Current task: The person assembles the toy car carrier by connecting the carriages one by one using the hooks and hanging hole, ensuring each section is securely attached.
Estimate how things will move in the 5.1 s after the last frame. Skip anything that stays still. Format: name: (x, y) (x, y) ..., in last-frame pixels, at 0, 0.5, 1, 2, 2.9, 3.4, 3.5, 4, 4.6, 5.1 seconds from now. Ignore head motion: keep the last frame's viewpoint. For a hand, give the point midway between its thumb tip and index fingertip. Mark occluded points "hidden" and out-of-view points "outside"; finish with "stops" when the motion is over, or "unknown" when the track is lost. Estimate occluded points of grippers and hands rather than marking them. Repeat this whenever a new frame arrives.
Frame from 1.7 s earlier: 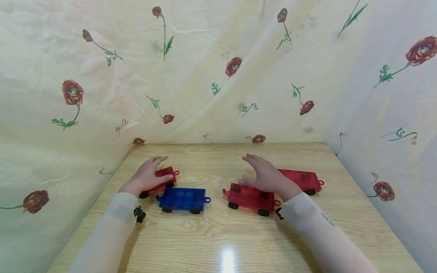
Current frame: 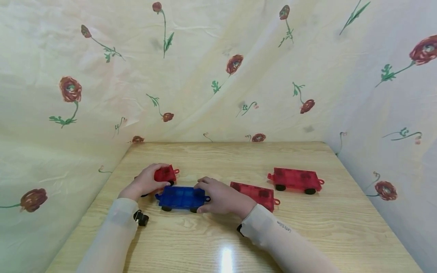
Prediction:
red toy carriage: (156, 180) (156, 180) (155, 180) (150, 180) (146, 183) (150, 186) stops
blue toy carriage: (182, 197) (182, 198) (183, 198) (188, 194) (193, 188) stops
left hand: (176, 174) (175, 175) (176, 175) (170, 174) (165, 178) (170, 182) (170, 182) stops
right hand: (202, 200) (203, 203) (204, 202) (207, 198) (210, 193) stops

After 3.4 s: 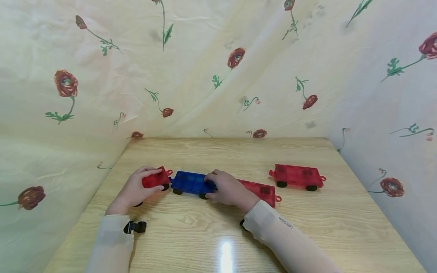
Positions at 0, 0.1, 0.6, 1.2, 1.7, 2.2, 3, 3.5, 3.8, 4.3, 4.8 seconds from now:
left hand: (170, 178) (171, 179) (172, 181) (171, 182) (170, 182) (168, 184) (167, 185) (172, 181) (180, 176) (198, 180) (210, 185)
right hand: (211, 189) (211, 189) (212, 188) (212, 188) (212, 188) (213, 188) (214, 189) (216, 187) (221, 186) (237, 188) (249, 192)

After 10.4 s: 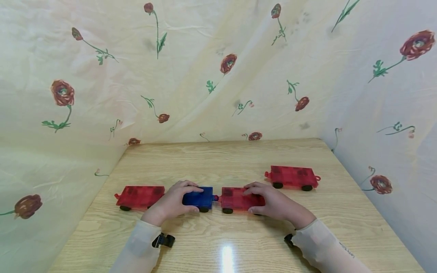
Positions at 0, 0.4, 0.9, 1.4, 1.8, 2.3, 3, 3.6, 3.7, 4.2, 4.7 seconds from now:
left hand: (208, 200) (207, 201) (210, 196) (222, 190) (238, 187) (253, 196) (256, 199) (254, 196) (254, 196) (255, 195) (256, 192)
right hand: (252, 204) (252, 203) (254, 199) (264, 187) (277, 179) (288, 174) (290, 177) (290, 179) (290, 179) (291, 183) (293, 184)

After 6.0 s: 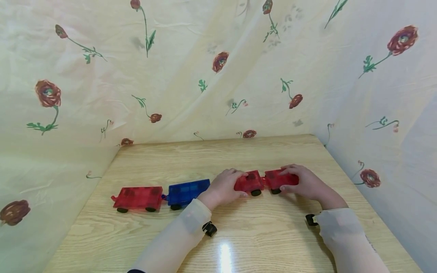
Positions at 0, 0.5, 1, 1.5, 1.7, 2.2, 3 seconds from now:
left hand: (255, 184) (255, 185) (255, 186) (252, 186) (246, 184) (222, 187) (203, 189)

